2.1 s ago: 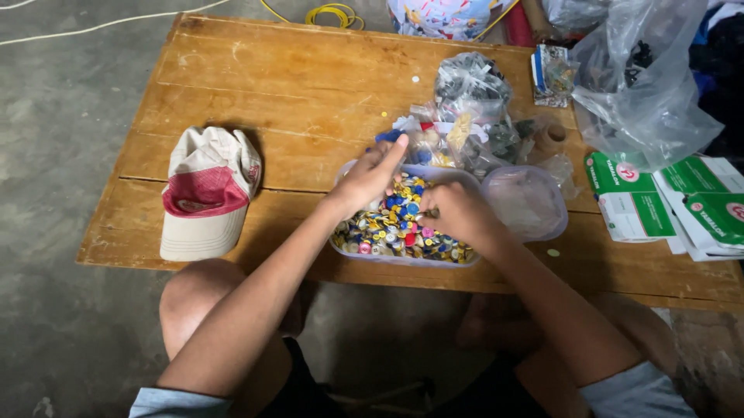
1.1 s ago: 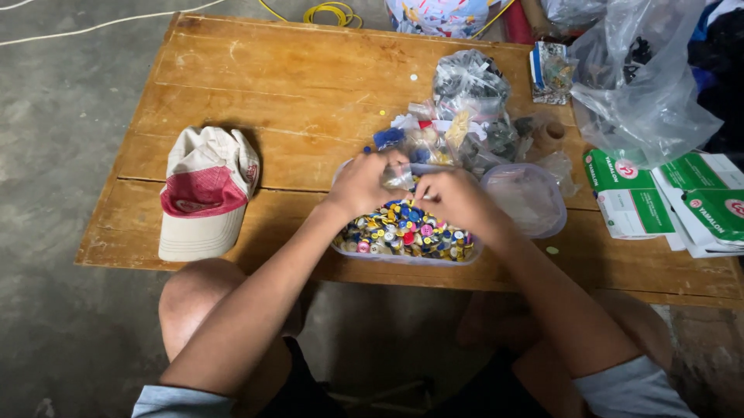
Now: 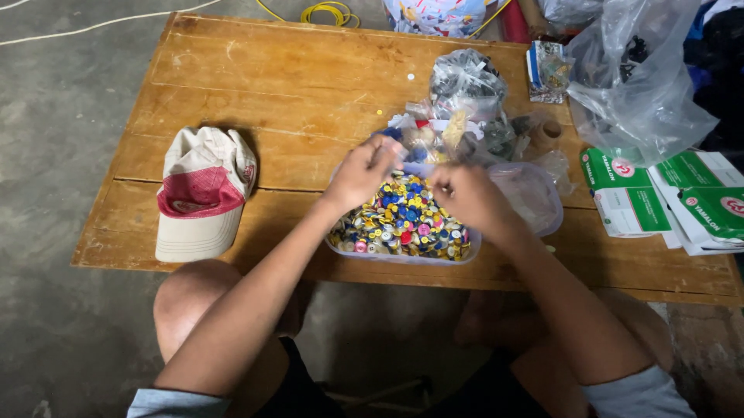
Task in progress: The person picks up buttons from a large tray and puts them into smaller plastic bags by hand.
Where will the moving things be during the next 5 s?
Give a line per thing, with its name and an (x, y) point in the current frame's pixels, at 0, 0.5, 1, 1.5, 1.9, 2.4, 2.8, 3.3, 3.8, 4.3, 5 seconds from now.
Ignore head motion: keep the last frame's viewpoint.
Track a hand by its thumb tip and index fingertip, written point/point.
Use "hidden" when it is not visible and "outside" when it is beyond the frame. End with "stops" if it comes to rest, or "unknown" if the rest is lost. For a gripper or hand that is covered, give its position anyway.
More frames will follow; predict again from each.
small clear zip bag: (391, 154) (386, 162) (387, 167) (390, 167) (390, 161) (386, 155) (383, 149) (380, 143) (387, 147) (393, 158) (400, 166)
small white button: hidden hidden (393, 225) (406, 172) (406, 172) (407, 161) (407, 156) (413, 154) (416, 153) (426, 144) hidden
left hand: (392, 152)/(399, 154) (404, 154)/(398, 163) (396, 182)/(393, 177) (402, 184)/(403, 168) (405, 172)/(407, 154) (401, 159)/(404, 145) (403, 153)/(406, 136) (402, 144)/(400, 127) (414, 145)/(410, 129) (419, 163)/(420, 153) (430, 180)/(427, 160)
right hand: (434, 190)/(430, 193) (424, 218)/(423, 221) (386, 243)/(385, 235) (414, 187)/(406, 181) (412, 186)/(407, 173) (422, 163)/(417, 154) (424, 158)/(419, 149) (427, 166)/(422, 158) (425, 160)/(423, 151) (433, 148)/(438, 139) (418, 155)/(408, 149)

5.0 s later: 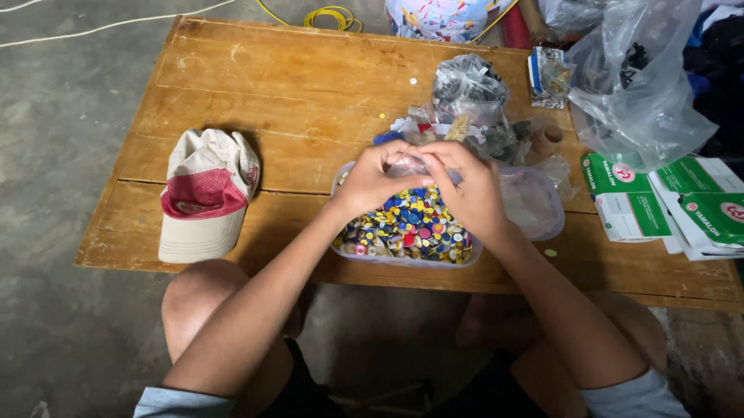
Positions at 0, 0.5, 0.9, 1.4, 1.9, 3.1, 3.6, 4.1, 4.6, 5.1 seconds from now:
small clear zip bag: (405, 166) (380, 153) (386, 175) (400, 176) (394, 164) (393, 167) (393, 172) (395, 170) (398, 169) (395, 162)
small white button: hidden hidden hidden (429, 190) (419, 169) (430, 180) hidden hidden hidden hidden
small white button: hidden hidden hidden hidden hidden hidden hidden (412, 178) (415, 171) (422, 149)
left hand: (434, 180)/(432, 161) (390, 140)/(394, 160) (411, 182)/(387, 178) (415, 183)/(410, 175) (415, 175)/(414, 164) (408, 180)/(409, 165) (400, 178)/(404, 168) (406, 178)/(411, 169) (402, 175)/(416, 163) (419, 174)/(415, 170)
right hand: (423, 155)/(413, 149) (454, 211)/(449, 191) (451, 210)/(450, 208) (423, 199)/(421, 189) (420, 180)/(420, 166) (431, 185)/(425, 174) (402, 215)/(397, 216) (411, 188)/(416, 183) (414, 183)/(414, 168) (429, 154)/(428, 145)

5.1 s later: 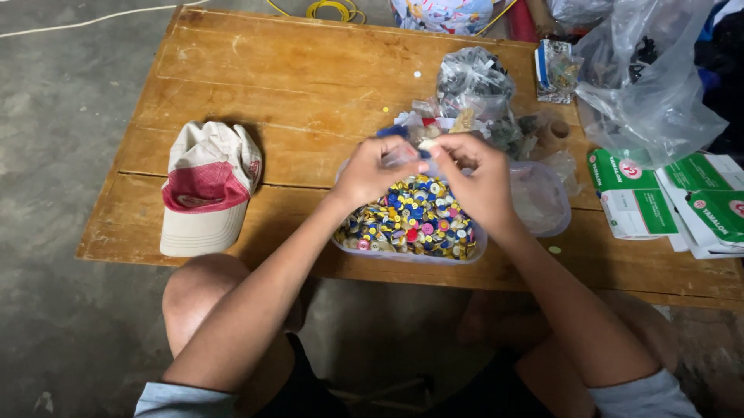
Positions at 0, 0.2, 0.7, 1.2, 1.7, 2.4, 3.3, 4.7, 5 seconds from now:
small clear zip bag: (399, 157) (401, 161) (385, 143) (394, 154) (389, 147) (391, 165) (389, 185) (389, 160) (391, 163)
left hand: (423, 170)/(419, 165) (423, 179)/(414, 174) (412, 142)/(388, 144) (415, 157)/(398, 161) (412, 139)/(394, 170) (415, 180)/(402, 168) (392, 208)/(386, 191) (402, 179)/(394, 170) (400, 191)/(402, 175)
right hand: (433, 149)/(432, 140) (422, 164)/(413, 155) (416, 194)/(415, 190) (412, 198)/(408, 195) (386, 241)/(379, 215) (414, 211)/(411, 200) (429, 219)/(437, 215) (432, 187)/(409, 175) (421, 192)/(410, 184)

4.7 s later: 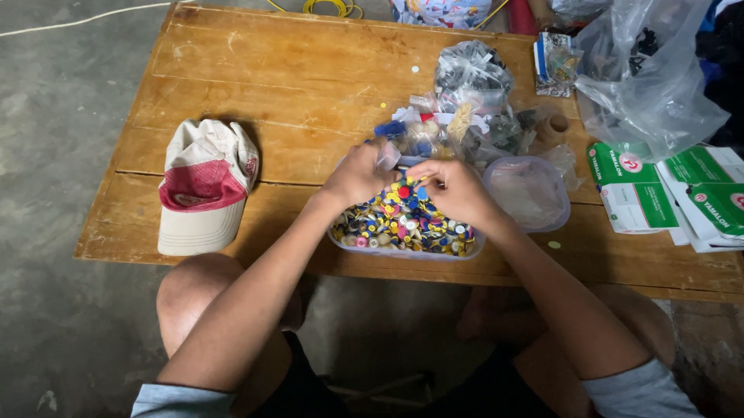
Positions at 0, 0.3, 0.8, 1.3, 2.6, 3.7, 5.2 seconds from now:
small clear zip bag: (386, 156) (388, 159) (392, 165) (392, 166) (394, 166) (394, 164) (391, 175)
small white button: hidden hidden (414, 202) hidden (418, 177) (424, 149) hidden
left hand: (399, 175)/(391, 166) (398, 187)/(399, 171) (414, 167)/(400, 168) (407, 165)/(401, 173) (408, 182)/(413, 168) (417, 183)/(416, 163) (419, 167)/(414, 169)
right hand: (429, 182)/(407, 171) (418, 188)/(407, 180) (419, 201)/(417, 196) (420, 202)/(419, 200) (424, 181)/(414, 162) (427, 154)/(419, 138) (422, 152)/(410, 148)

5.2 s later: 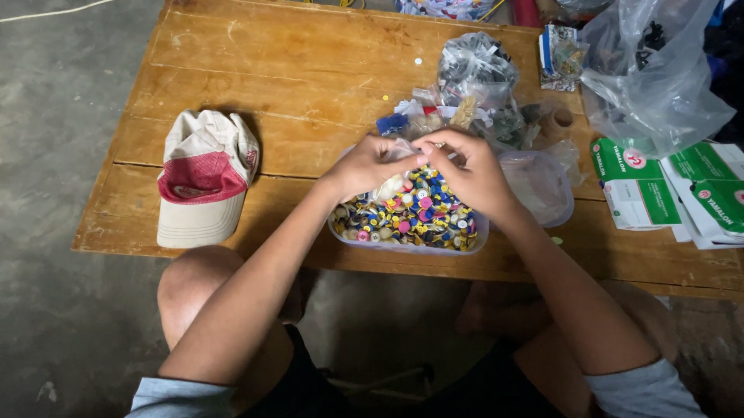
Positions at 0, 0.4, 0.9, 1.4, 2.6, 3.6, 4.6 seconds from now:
small clear zip bag: (395, 168) (396, 168) (389, 155) (392, 144) (389, 155) (403, 175) (422, 168)
left hand: (423, 160)/(418, 162) (431, 149)/(430, 157) (413, 138)/(408, 144) (411, 170)/(392, 141) (403, 170)/(385, 173) (410, 200)/(401, 179) (435, 187)/(422, 164)
right hand: (427, 145)/(415, 140) (435, 142)/(435, 145) (416, 206)/(418, 195) (417, 194)/(418, 190) (416, 200)/(421, 202) (428, 177)/(425, 174) (443, 171)/(440, 165)

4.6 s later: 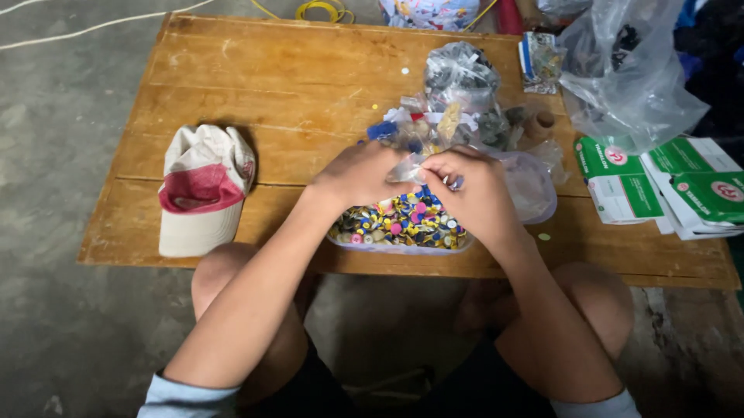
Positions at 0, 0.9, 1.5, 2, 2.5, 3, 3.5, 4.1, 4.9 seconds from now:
small clear zip bag: (406, 172) (410, 171) (411, 176) (413, 172) (423, 153) (434, 154) (408, 178) (384, 171) (380, 181)
left hand: (419, 188)/(407, 168) (422, 190)/(409, 167) (416, 193)/(409, 183) (410, 191)/(422, 159) (415, 174)/(425, 138) (418, 166)/(432, 136) (437, 183)/(429, 170) (403, 167)/(412, 172) (395, 177)/(399, 169)
right hand: (425, 174)/(421, 168) (429, 174)/(429, 168) (428, 179)/(418, 173) (431, 178)/(425, 164) (458, 164)/(439, 151) (464, 164)/(448, 152) (439, 175)/(421, 170) (432, 171)/(421, 163) (418, 207)/(419, 190)

